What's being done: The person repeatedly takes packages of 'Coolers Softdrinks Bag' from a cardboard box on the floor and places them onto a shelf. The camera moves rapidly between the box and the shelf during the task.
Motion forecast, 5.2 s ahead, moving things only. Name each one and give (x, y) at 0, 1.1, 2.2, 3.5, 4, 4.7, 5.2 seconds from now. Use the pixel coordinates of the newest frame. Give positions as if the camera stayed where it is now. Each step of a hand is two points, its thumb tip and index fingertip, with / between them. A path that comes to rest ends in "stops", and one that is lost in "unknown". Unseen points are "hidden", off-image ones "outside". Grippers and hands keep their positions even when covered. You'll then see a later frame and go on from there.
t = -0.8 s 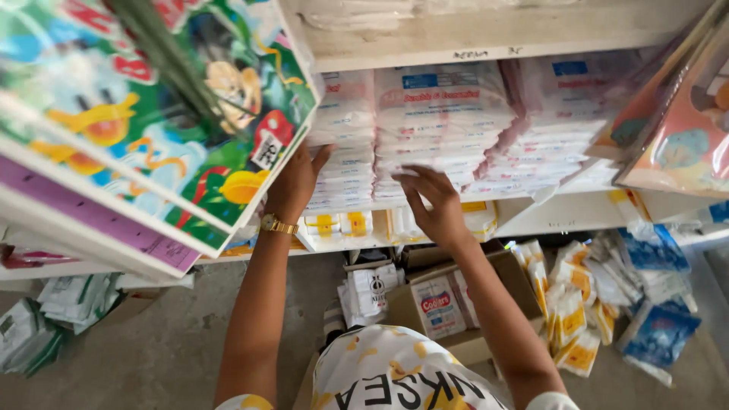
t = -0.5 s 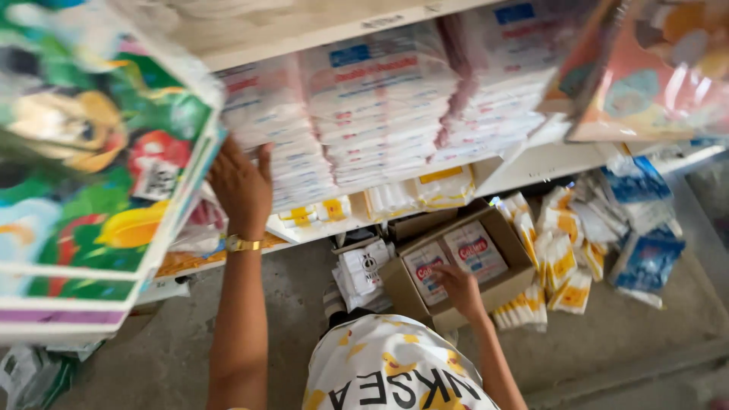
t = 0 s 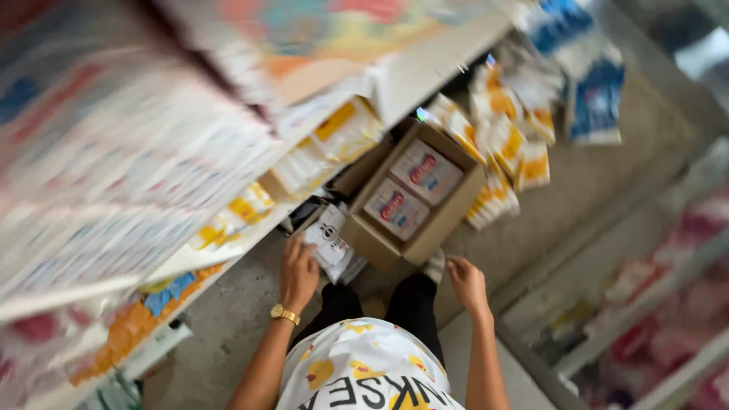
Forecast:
white Coolers Softdrinks Bag package: (395, 210) (398, 205) (415, 273) (75, 100) (82, 109) (63, 98) (37, 58)
left hand: (310, 258)/(314, 247) (399, 227)/(401, 229) (404, 294)/(404, 282) (83, 172)/outside (75, 175)/outside (79, 172)/(13, 138) (106, 160)/(12, 129)
right hand: (450, 264)/(450, 259) (425, 217)/(426, 215) (426, 301)/(414, 297) (154, 114)/(136, 21) (162, 107)/(139, 36) (152, 90)/(127, 38) (265, 150)/(260, 125)

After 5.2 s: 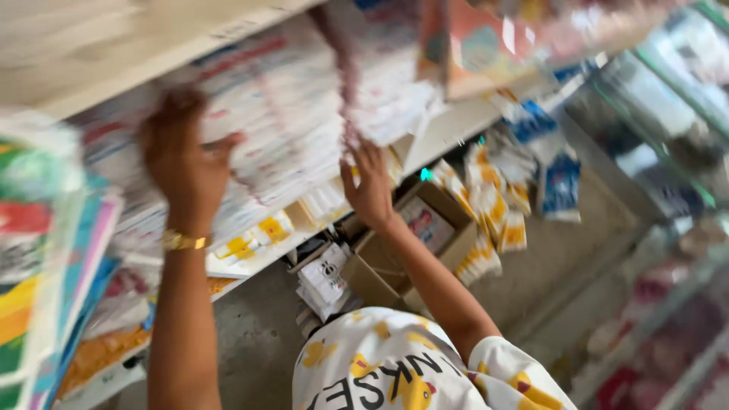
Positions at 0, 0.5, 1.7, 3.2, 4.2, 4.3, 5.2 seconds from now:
white Coolers Softdrinks Bag package: (424, 224) (424, 224) (432, 239) (413, 288) (408, 124) (413, 112) (416, 56)
left hand: (242, 141)/(205, 102) (346, 241)/(345, 235) (438, 259)/(437, 263) (415, 349)/(410, 310) (439, 189)/(433, 174) (404, 155)/(403, 147) (419, 86)/(392, 23)
right hand: (344, 164)/(348, 143) (451, 342)/(451, 340) (452, 259)/(453, 255) (462, 306)/(456, 295) (496, 171)/(480, 151) (489, 163)/(477, 148) (481, 41)/(481, 33)

